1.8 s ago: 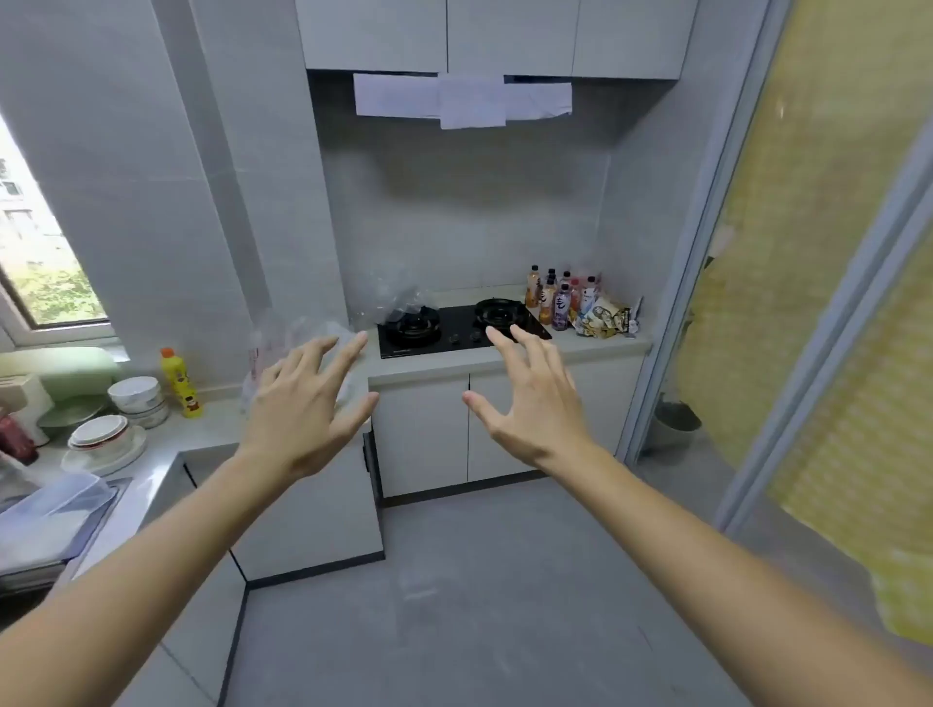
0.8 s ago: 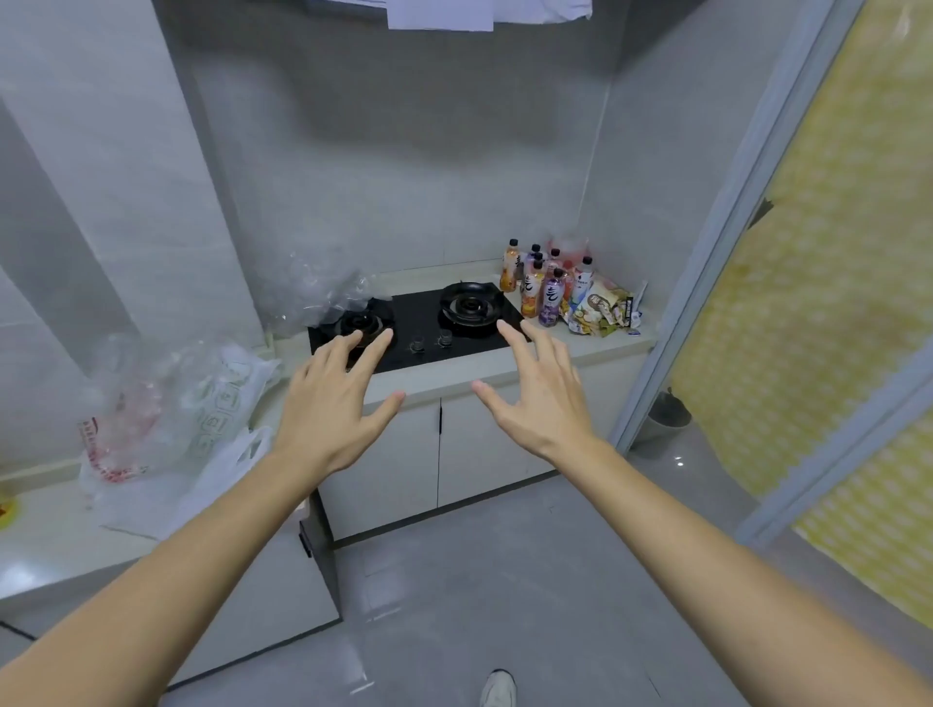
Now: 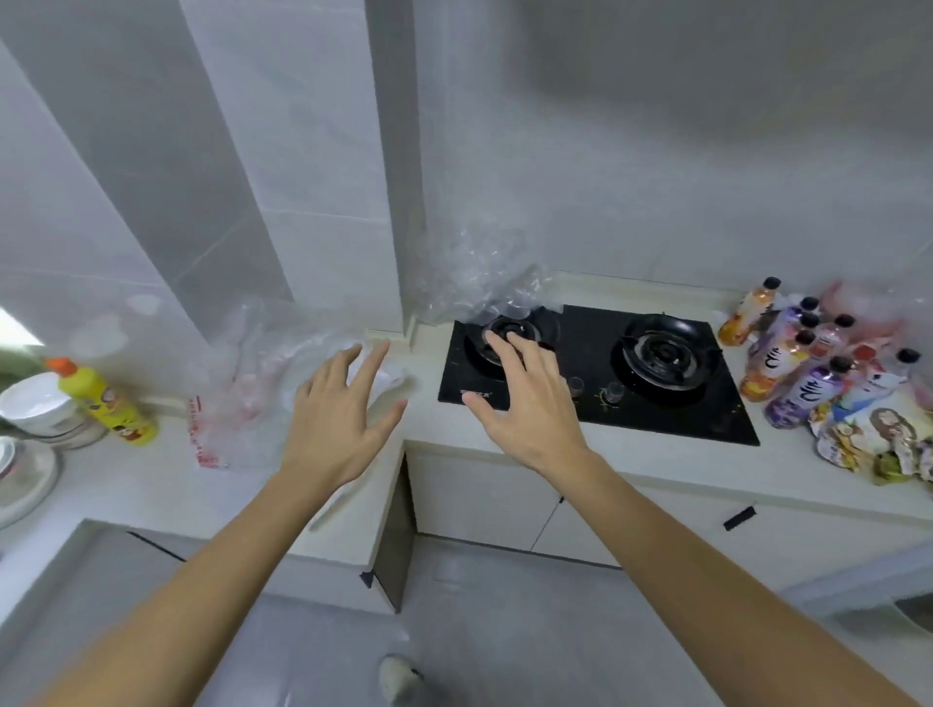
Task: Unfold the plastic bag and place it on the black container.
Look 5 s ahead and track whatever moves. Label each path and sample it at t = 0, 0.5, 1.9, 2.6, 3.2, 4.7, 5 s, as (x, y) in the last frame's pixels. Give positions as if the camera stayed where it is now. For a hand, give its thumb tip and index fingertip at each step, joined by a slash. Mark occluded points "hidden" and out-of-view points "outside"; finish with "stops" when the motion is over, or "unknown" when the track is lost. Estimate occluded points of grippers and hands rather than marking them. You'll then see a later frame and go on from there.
translucent plastic bag with red print: (251, 391) (251, 391) (277, 352) (279, 357) (297, 355) (591, 312) (680, 332)
left hand: (399, 396)/(382, 345) (247, 384)/(217, 357) (250, 407)/(252, 422) (309, 348)/(256, 347) (254, 372)/(261, 381) (567, 306)/(554, 283) (666, 323)/(653, 301)
right hand: (468, 391)/(493, 333) (316, 364)/(321, 321) (318, 310)/(335, 309) (302, 325)/(299, 354) (354, 325)/(363, 301) (658, 312)/(673, 335) (758, 336)/(772, 348)

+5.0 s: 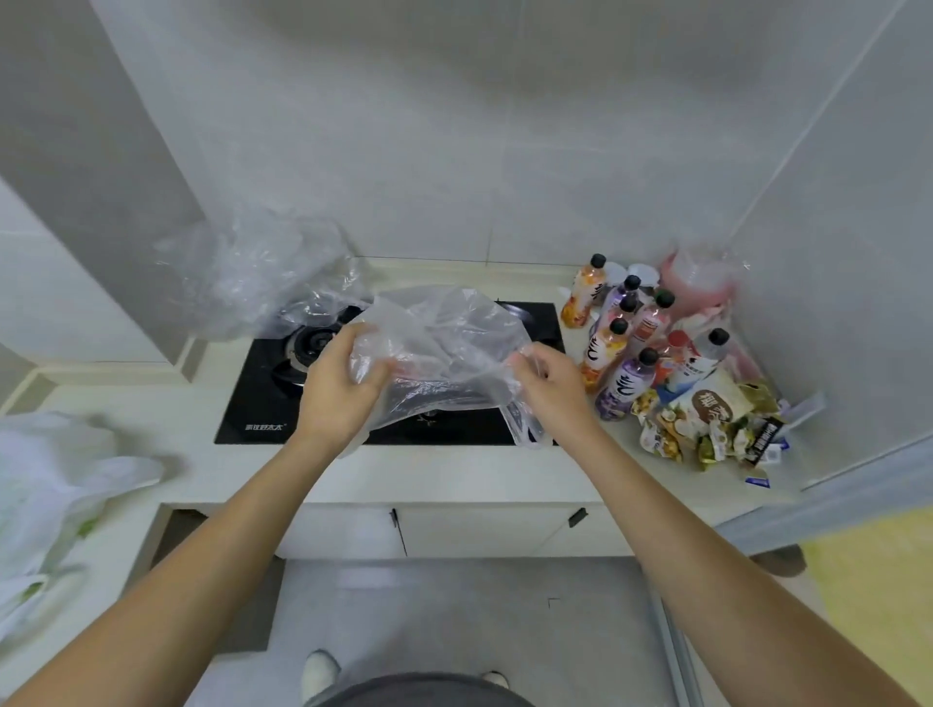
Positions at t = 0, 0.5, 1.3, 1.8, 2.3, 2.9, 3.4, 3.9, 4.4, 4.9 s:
translucent plastic bag with red print: (440, 354) (495, 314) (496, 313) (514, 307) (527, 323) (516, 395) (521, 379) (507, 384) (487, 382) (494, 392)
left hand: (392, 358)/(379, 328) (470, 316)/(455, 281) (468, 362)/(440, 319) (466, 341)/(443, 333) (454, 338)/(466, 311) (390, 374)/(440, 348) (466, 340)/(440, 311) (477, 353)/(469, 329) (468, 362)/(471, 343) (458, 356)/(450, 364)
right hand: (514, 359)/(521, 378) (566, 330)/(562, 345) (543, 352)/(548, 322) (570, 329)/(574, 307) (592, 319)/(584, 297) (599, 321)/(597, 320) (590, 308)/(580, 307) (562, 331)/(545, 330) (541, 336)/(523, 332) (537, 351)/(521, 347)

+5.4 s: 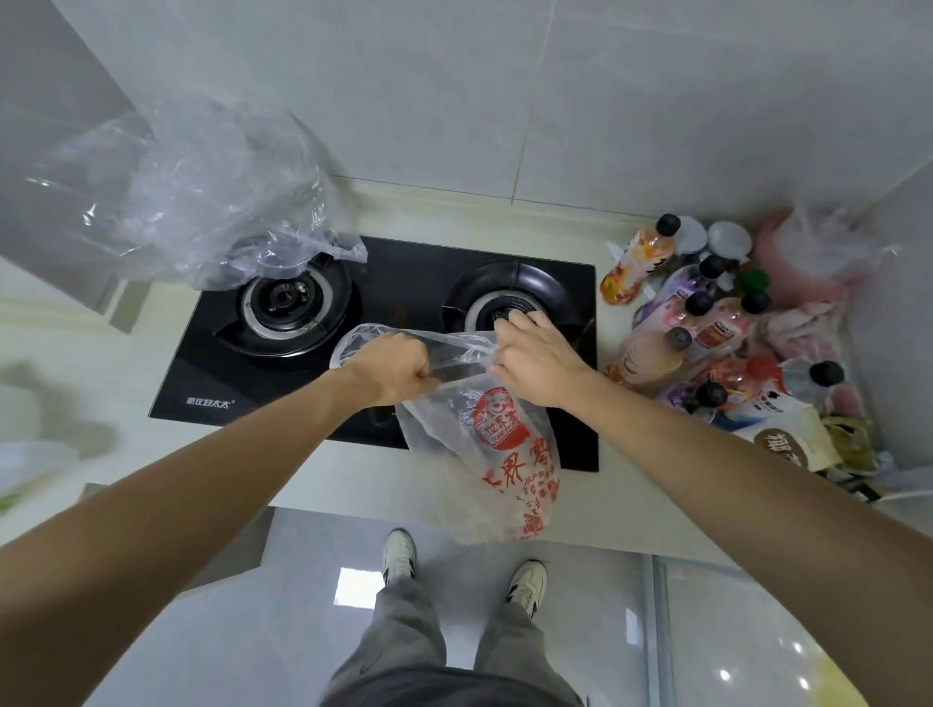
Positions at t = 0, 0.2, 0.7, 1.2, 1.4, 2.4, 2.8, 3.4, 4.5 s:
translucent plastic bag with red print: (478, 434) (479, 439) (479, 441) (475, 419) (472, 415) (486, 449) (491, 470) (492, 464) (482, 483)
left hand: (434, 380)/(402, 390) (437, 402)/(404, 403) (438, 439)/(395, 421) (432, 465)/(452, 358) (420, 459)/(449, 347) (426, 413)/(475, 392) (440, 438)/(409, 435) (431, 459)/(395, 417) (412, 487)/(448, 464)
right hand: (493, 367)/(507, 371) (496, 379)/(490, 378) (507, 395)/(503, 385) (528, 444)/(491, 354) (525, 423)/(526, 379) (548, 435)/(525, 436) (551, 457)/(558, 450) (571, 485)/(544, 415) (578, 510)/(531, 458)

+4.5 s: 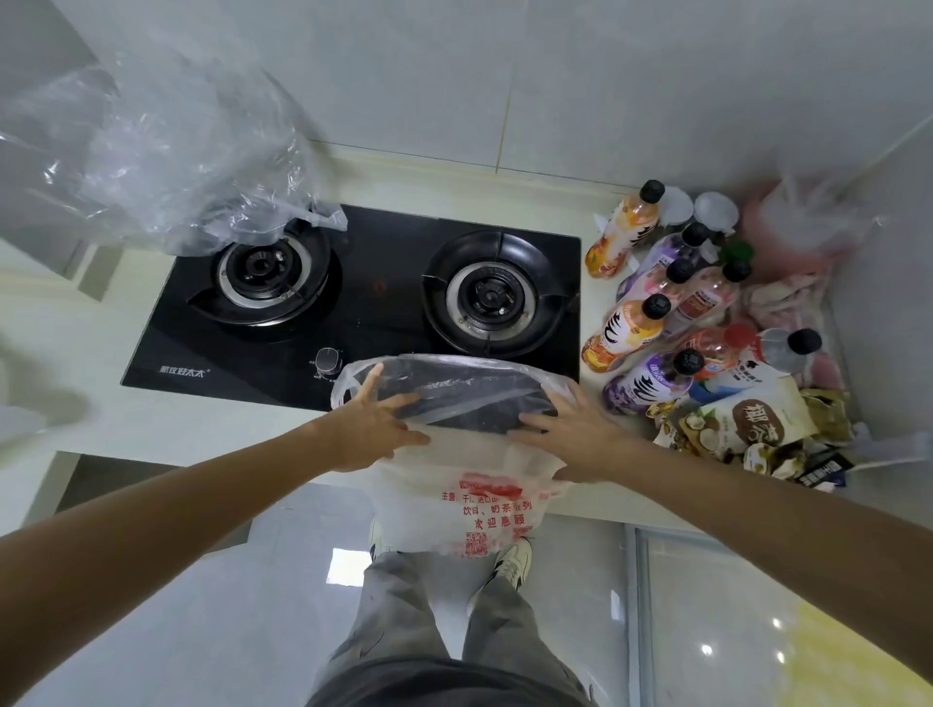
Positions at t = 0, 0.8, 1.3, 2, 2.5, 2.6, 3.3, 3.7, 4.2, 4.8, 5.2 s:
translucent plastic bag with red print: (459, 452) (472, 441) (468, 433) (470, 455) (478, 424) (478, 425) (468, 416) (467, 419) (467, 423) (474, 414) (460, 404)
left hand: (389, 455)/(426, 433) (398, 458)/(420, 411) (412, 468)/(432, 413) (397, 505)/(435, 432) (422, 473)/(448, 400) (422, 471)/(446, 397) (443, 434)/(439, 392) (430, 433)/(434, 377) (439, 442)/(421, 391) (447, 425)/(430, 387) (535, 450)/(528, 401)
right hand: (555, 478)/(510, 427) (551, 469)/(530, 405) (553, 466)/(526, 407) (551, 494)/(510, 419) (549, 484)/(524, 397) (550, 483)/(526, 392) (543, 424)/(529, 413) (532, 430)/(516, 394) (525, 442)/(523, 393) (521, 430)/(517, 384) (594, 447)/(595, 401)

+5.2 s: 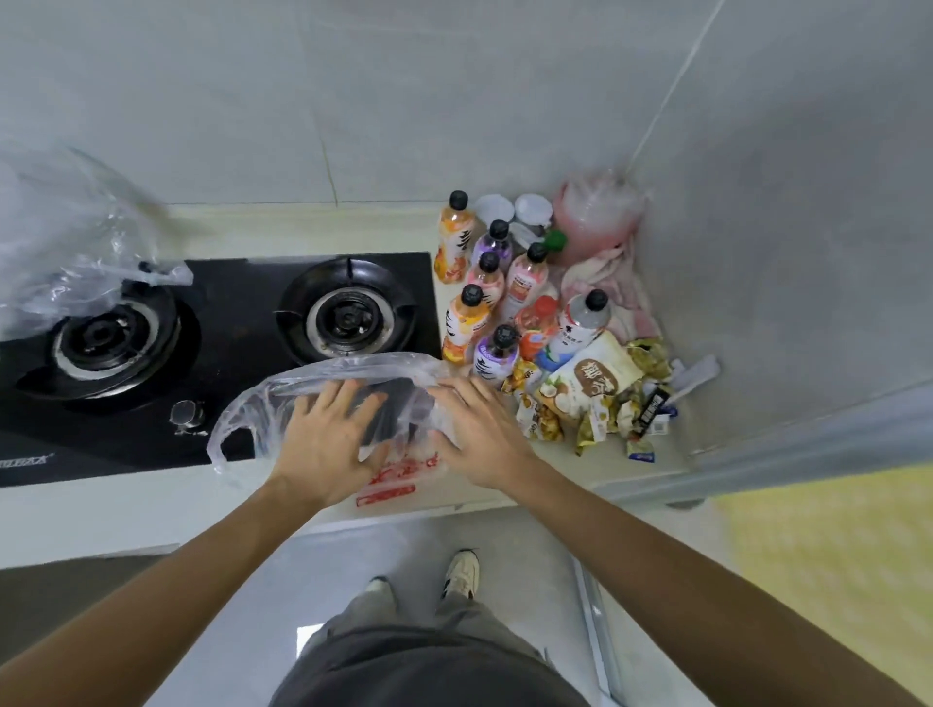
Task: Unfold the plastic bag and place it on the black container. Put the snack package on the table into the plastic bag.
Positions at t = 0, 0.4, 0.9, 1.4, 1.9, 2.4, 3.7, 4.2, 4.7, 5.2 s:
gold and white snack packet: (592, 426) (592, 426) (592, 426) (596, 408) (606, 402) (477, 430) (338, 439) stops
black snack wrapper: (649, 411) (649, 411) (649, 411) (657, 409) (671, 393) (554, 414) (377, 437) stops
left hand: (385, 444)/(375, 402) (495, 464)/(493, 429) (617, 442)/(595, 421) (610, 424)/(587, 410) (600, 380)/(600, 391) (469, 423)/(468, 428) (478, 437)/(475, 429) (612, 443)/(595, 433) (617, 433)/(600, 405) (612, 441)/(586, 428)
right hand: (436, 428)/(433, 387) (553, 453)/(560, 421) (652, 440)/(668, 431) (644, 411)/(652, 413) (665, 396)/(668, 400) (553, 415)/(555, 418) (526, 438)/(525, 435) (626, 447)/(635, 422) (616, 431)/(622, 404) (636, 421)/(636, 411)

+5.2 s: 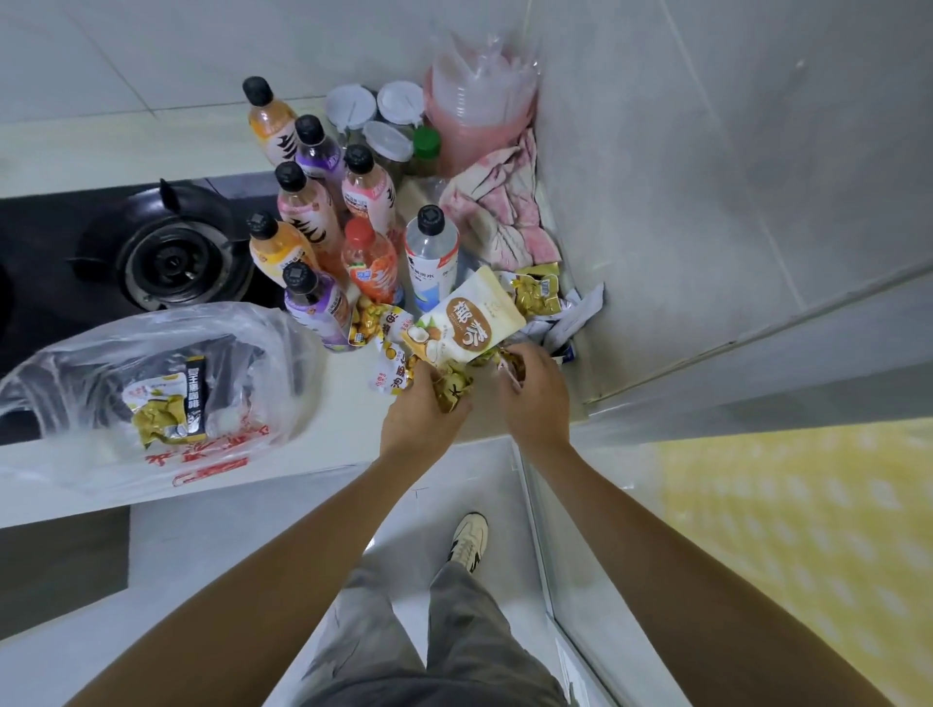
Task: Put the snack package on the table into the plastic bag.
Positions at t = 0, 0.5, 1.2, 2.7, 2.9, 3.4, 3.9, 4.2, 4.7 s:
crumpled gold snack packet: (449, 383) (380, 398) (138, 405) (157, 396) (157, 396) (157, 396) (157, 396) (157, 396) hidden
gold and white snack packet: (509, 367) (482, 391) (205, 389) (221, 374) stops
cream coconut snack pouch: (464, 321) (464, 321) (464, 321) (468, 324) (466, 323) (443, 314) (255, 409) (126, 442) (96, 389)
small white packet: hidden hidden hidden (517, 396) (507, 404) (487, 393) (348, 404) (211, 402) (183, 374)
left hand: (469, 397)/(440, 383) (387, 414)/(358, 400) (145, 414)/(115, 409) (465, 374)/(458, 323) (465, 370)/(452, 320) (421, 348)/(419, 336) (236, 426)/(250, 416) (104, 451)/(123, 444) (102, 404)/(94, 401)
right hand: (506, 370)/(506, 358) (473, 401)/(474, 399) (176, 403)/(176, 389) (508, 425)/(513, 392) (510, 427)/(505, 403) (481, 398)/(486, 396) (343, 413)/(343, 412) (209, 412)/(207, 408) (179, 387)/(183, 376)

